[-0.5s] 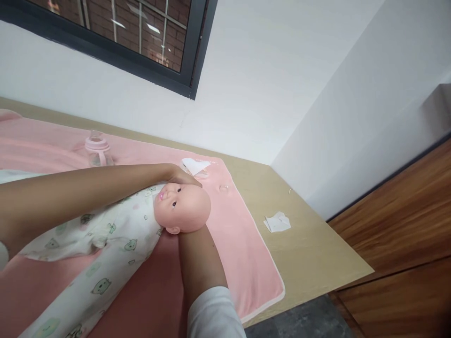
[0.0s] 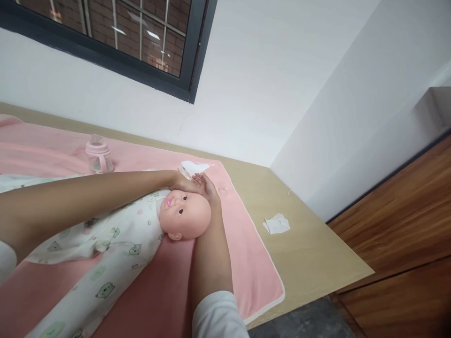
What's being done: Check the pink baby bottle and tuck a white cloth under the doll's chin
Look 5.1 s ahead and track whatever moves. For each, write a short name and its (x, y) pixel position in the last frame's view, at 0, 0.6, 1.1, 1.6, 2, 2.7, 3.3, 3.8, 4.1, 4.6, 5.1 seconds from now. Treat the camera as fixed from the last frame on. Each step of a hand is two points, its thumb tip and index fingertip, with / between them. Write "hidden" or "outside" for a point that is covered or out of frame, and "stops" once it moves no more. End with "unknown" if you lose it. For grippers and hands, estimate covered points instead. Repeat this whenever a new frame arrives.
white cloth: (195, 168) (195, 168) (195, 168) (202, 181) (164, 175) (159, 170) (162, 202) (166, 215) (164, 214) (162, 209) (167, 201)
right hand: (200, 171)/(194, 174) (202, 175)/(201, 174) (205, 175)/(204, 174) (206, 173)/(205, 166) (164, 168)/(156, 159) (160, 159)/(167, 129) (200, 159)/(205, 145) (203, 181)/(206, 172) (202, 184)/(205, 176) stops

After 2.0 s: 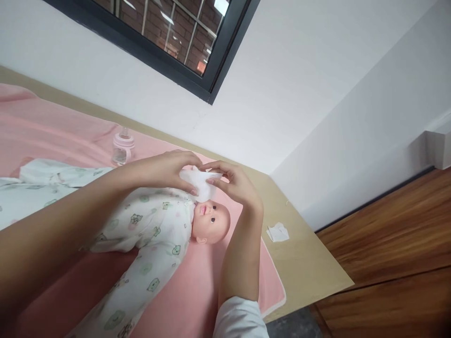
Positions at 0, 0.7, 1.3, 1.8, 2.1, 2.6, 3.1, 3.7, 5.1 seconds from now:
white cloth: (199, 182) (205, 181) (196, 208) (194, 218) (192, 218) (192, 213) (196, 205) (198, 203) hidden
left hand: (200, 189)/(203, 170) (210, 181)/(212, 177) (205, 202)/(194, 199) (198, 208)/(191, 206) (196, 207)/(190, 204) (195, 204)/(191, 203) (197, 201)/(193, 202) (197, 199)/(197, 202) unknown
right hand: (207, 178)/(200, 169) (212, 173)/(216, 143) (229, 169)/(231, 155) (219, 185)/(221, 177) (218, 188)/(219, 180) stops

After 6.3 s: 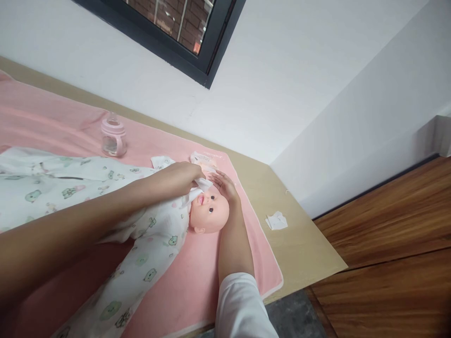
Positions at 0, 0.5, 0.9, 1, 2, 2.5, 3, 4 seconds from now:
left hand: (194, 187)/(196, 190) (191, 197)/(190, 201) (191, 195)/(191, 198) (192, 195)/(190, 198) (196, 188)/(191, 191) (190, 191)/(197, 197) (187, 194)/(197, 201) (189, 187)/(191, 190)

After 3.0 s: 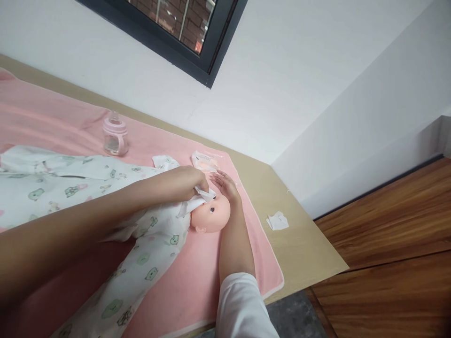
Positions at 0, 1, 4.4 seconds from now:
white cloth: (199, 198) (199, 189) (209, 161)
left hand: (188, 194)/(199, 201) (190, 186)/(192, 190) (116, 137)/(121, 124)
right hand: (218, 175)/(217, 171) (218, 174)/(217, 171) (229, 167)/(224, 164)

